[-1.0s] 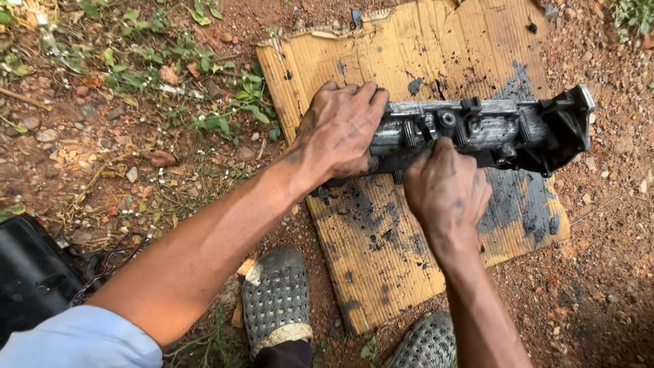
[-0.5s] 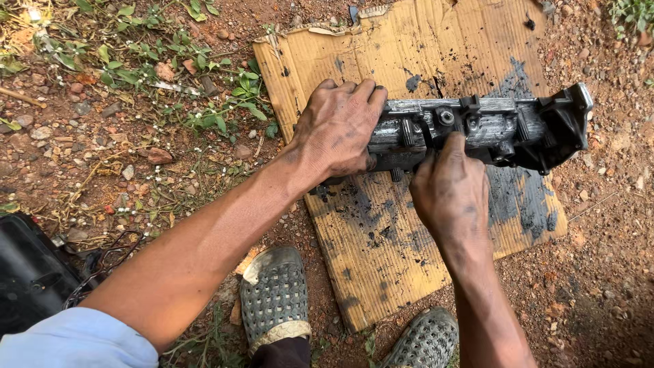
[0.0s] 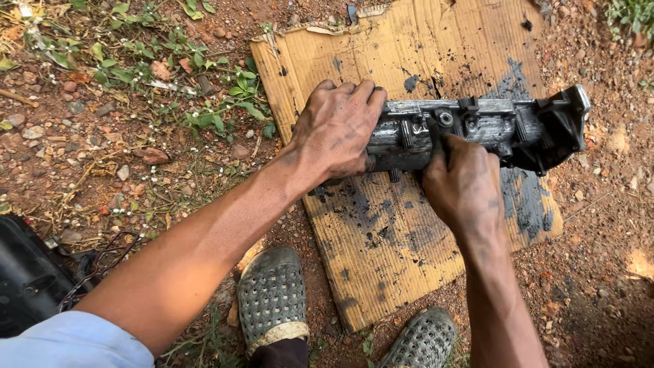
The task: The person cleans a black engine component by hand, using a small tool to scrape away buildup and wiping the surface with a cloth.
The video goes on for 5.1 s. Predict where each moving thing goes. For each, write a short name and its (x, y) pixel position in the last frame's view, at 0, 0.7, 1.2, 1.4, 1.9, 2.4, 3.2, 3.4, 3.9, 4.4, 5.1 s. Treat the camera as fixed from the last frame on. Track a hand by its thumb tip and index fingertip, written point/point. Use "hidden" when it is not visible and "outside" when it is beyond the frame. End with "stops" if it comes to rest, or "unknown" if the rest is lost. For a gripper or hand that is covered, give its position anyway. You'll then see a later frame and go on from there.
small dark scraper tool: (437, 141) (426, 138) (431, 153) (428, 152) (433, 144) (429, 159) (427, 151) (428, 147) (430, 144) (432, 145) (428, 150)
left hand: (359, 125)/(361, 101) (355, 147)/(363, 100) (353, 139)/(364, 96) (352, 135)/(362, 98) (353, 145)/(359, 103) (359, 132)/(363, 103) (354, 131)/(354, 97) (358, 120)/(358, 98) (353, 134)/(360, 99) stops
right hand: (442, 145)/(435, 149) (443, 132)/(445, 108) (429, 154)/(430, 133) (426, 152)/(429, 130) (432, 145)/(433, 123) (423, 161)/(422, 138) (419, 151)/(417, 126) (428, 147)/(420, 126) (431, 147)/(423, 123) (428, 147)/(418, 123) (426, 146)/(411, 121)

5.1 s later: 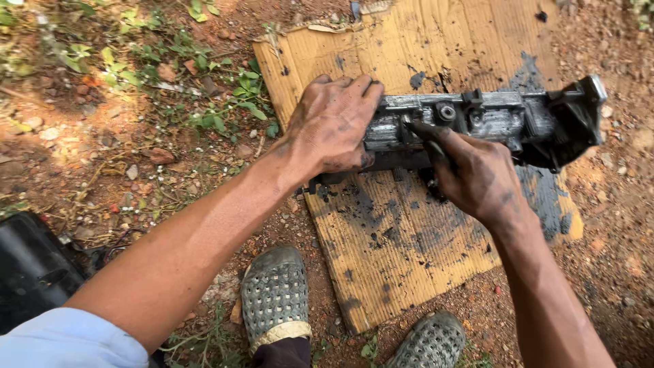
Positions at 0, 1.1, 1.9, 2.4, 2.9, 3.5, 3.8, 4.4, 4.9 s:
small dark scraper tool: (433, 146) (529, 49) (535, 120) (403, 153) (398, 148) (398, 167) (394, 158) (394, 153) (439, 158)
left hand: (358, 128)/(364, 91) (366, 103)/(364, 92) (360, 95)/(373, 72) (367, 106)/(372, 75) (364, 106)/(370, 83) (374, 90)/(382, 70) (373, 94)/(376, 78) (364, 100)/(362, 82) (361, 100)/(371, 79)
right hand: (431, 142)/(416, 117) (434, 116)/(446, 119) (441, 141)/(441, 136) (410, 170)/(401, 161) (395, 156)/(385, 161) (405, 162)/(392, 173) (403, 153)/(393, 170) (391, 154)/(382, 164) (436, 157)/(426, 161)

